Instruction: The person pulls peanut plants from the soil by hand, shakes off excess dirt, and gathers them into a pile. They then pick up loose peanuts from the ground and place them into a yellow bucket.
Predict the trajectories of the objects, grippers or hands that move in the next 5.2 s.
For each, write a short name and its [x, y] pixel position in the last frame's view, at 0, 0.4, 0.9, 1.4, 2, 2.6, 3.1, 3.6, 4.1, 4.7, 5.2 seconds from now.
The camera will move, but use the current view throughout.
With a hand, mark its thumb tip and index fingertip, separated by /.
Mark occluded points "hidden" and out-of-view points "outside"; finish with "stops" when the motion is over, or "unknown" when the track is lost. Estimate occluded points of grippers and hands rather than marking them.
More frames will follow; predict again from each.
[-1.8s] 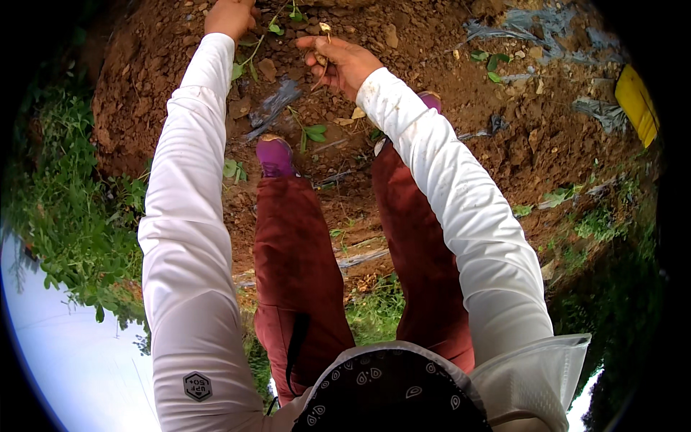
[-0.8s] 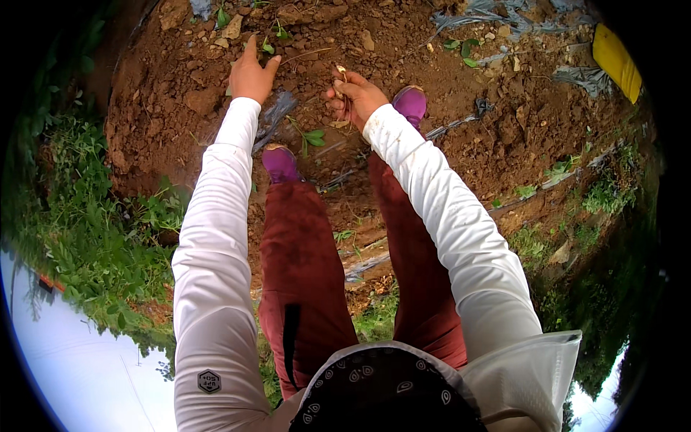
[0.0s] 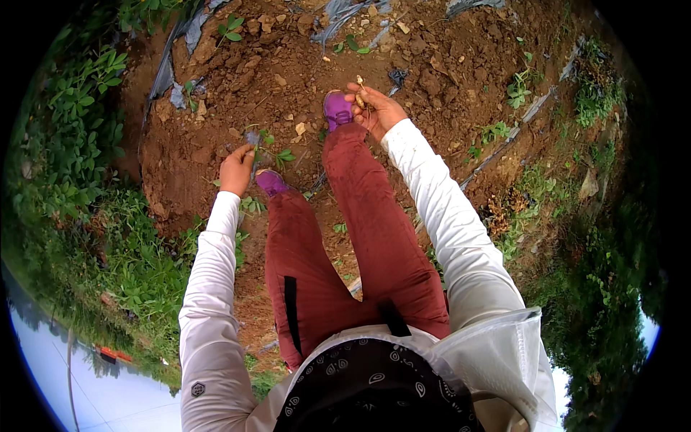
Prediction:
small handful of loose peanut pods: [360, 94] [443, 73] hidden hidden hidden hidden hidden hidden hidden hidden hidden
thin leafy peanut sprig: [263, 140] [292, 123] [289, 99] [240, 100] [253, 111] [285, 105] [286, 104] [230, 161] [186, 259] hidden hidden
long-stemmed peanut plant with pods: [146, 268] [146, 268] [146, 268] [146, 268] [146, 268] [146, 268] [146, 268] [146, 268] [194, 286] [197, 296] [201, 268]
left hand: [249, 153]/[248, 146] [284, 134]/[282, 124] [286, 113]/[279, 105] [256, 117]/[240, 111] [271, 120]/[259, 115] [288, 133]/[276, 120] [302, 129]/[291, 116] [178, 227]/[161, 216] [202, 296]/[204, 295] [215, 280]/[214, 278] [289, 287]/[278, 276]
right hand: [365, 91]/[351, 87] [452, 70]/[438, 63] unknown

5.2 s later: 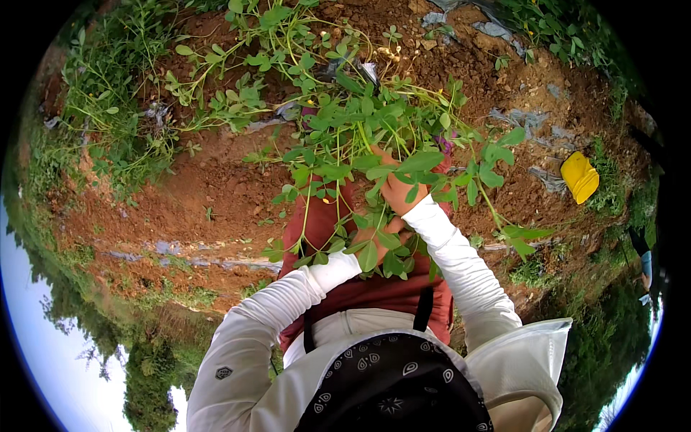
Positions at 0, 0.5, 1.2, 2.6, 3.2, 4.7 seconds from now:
long-stemmed peanut plant with pods: [362, 135] [379, 129] [350, 126] [399, 120] [397, 140] [459, 110]
left hand: [400, 237]/[400, 219] [383, 98]/[381, 93] [316, 77]/[313, 71] [412, 125]/[401, 117] [400, 168]/[393, 147] [359, 122]/[352, 117]
right hand: [378, 170]/[379, 147] [399, 97]/[399, 98] [371, 114]/[390, 114] [400, 103]/[417, 85] [395, 140]/[397, 130] [459, 111]/[472, 82]

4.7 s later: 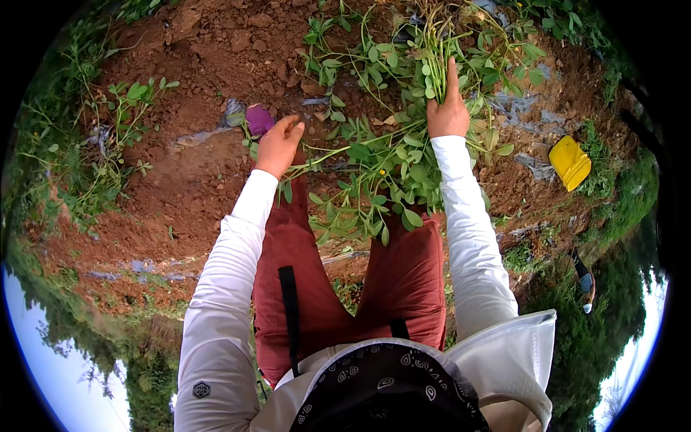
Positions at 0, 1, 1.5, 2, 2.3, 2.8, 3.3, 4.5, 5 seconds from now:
long-stemmed peanut plant with pods: [432, 97] [413, 113] [408, 246] hidden hidden hidden hidden hidden hidden
left hand: [302, 125]/[295, 118] [315, 117]/[308, 103] [146, 159]/[101, 58] unknown
right hand: [431, 98]/[448, 61] [423, 132]/[435, 89] [425, 289]/[462, 238] unknown

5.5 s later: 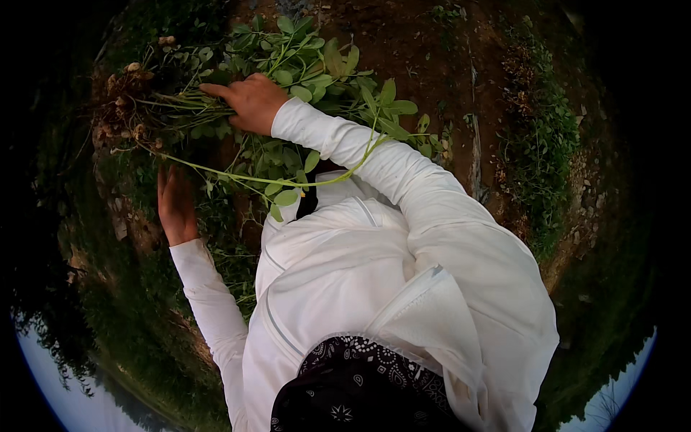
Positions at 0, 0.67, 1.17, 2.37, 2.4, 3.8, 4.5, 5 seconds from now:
long-stemmed peanut plant with pods: [211, 110] [417, 108] [594, 199] hidden hidden hidden hidden hidden
bushy peanut plant with large pod cluster: [203, 282] [203, 282] [203, 282] [203, 282] [203, 282] [277, 279] [292, 233] [318, 211]
left hand: [171, 177]/[164, 166] [251, 135]/[255, 124] [351, 133]/[346, 127] [348, 214]/[342, 209] [342, 220]/[335, 216] [277, 291]/[280, 293] [316, 228]/[312, 222] [309, 212]/[293, 206]
right hand: [242, 114]/[213, 86] [440, 122]/[430, 95] [618, 218]/[626, 201] [368, 198]/[361, 190] [363, 202]/[356, 195] [297, 277]/[298, 267] [339, 194]/[344, 180] [316, 181]/[317, 166]

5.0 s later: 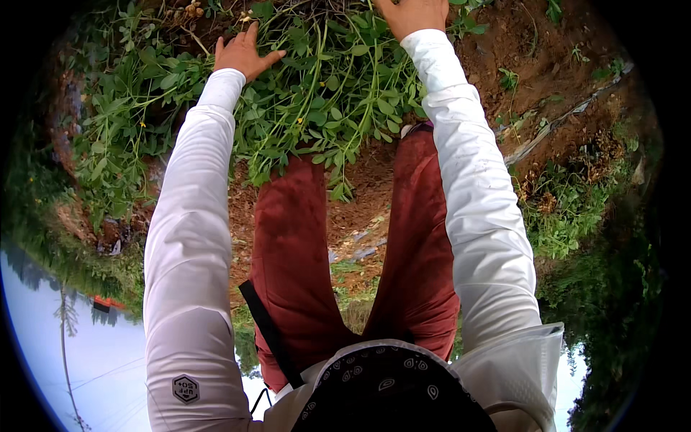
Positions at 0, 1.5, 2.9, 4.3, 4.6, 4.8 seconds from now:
bushy peanut plant with large pod cluster: [340, 65] [424, 135] [368, 68] [356, 83] [361, 72] [362, 81]
small peanut plant with few pods: [151, 86] [134, 119] [122, 162] stops
left hand: [280, 49]/[249, 20] [110, 140]/[113, 125] [266, 111]/[251, 93] [241, 119]/[225, 104] [210, 111]/[194, 88] [202, 116]/[188, 95]
right hand: outside [485, 161]/[480, 151] [389, 43]/[407, 48] [387, 94]/[409, 83] [400, 101]/[416, 91] [414, 89]/[431, 82]

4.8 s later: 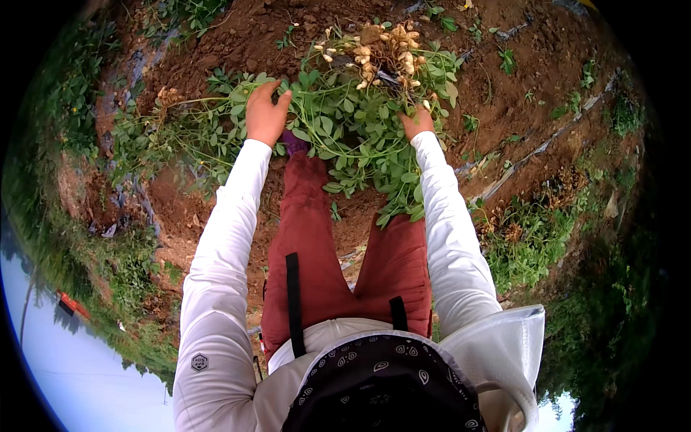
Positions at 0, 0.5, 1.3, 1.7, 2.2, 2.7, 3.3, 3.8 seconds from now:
bushy peanut plant with large pod cluster: [369, 95] [379, 116] [374, 126] [385, 140] [373, 146] [377, 140] [378, 135] [364, 140]
left hand: [289, 94]/[279, 84] [309, 69]/[296, 46] [279, 105]/[275, 64] [339, 119]/[331, 90] [333, 150]/[331, 115] [290, 126]/[291, 115] [247, 98]/[244, 80] [319, 112]/[319, 84]
right hand: [395, 112]/[406, 110] [419, 143]/[416, 136] [415, 185]/[416, 162] [433, 188]/[428, 173] [420, 205]/[419, 187] [427, 199]/[424, 182] [425, 191]/[420, 180] [413, 201]/[411, 187]

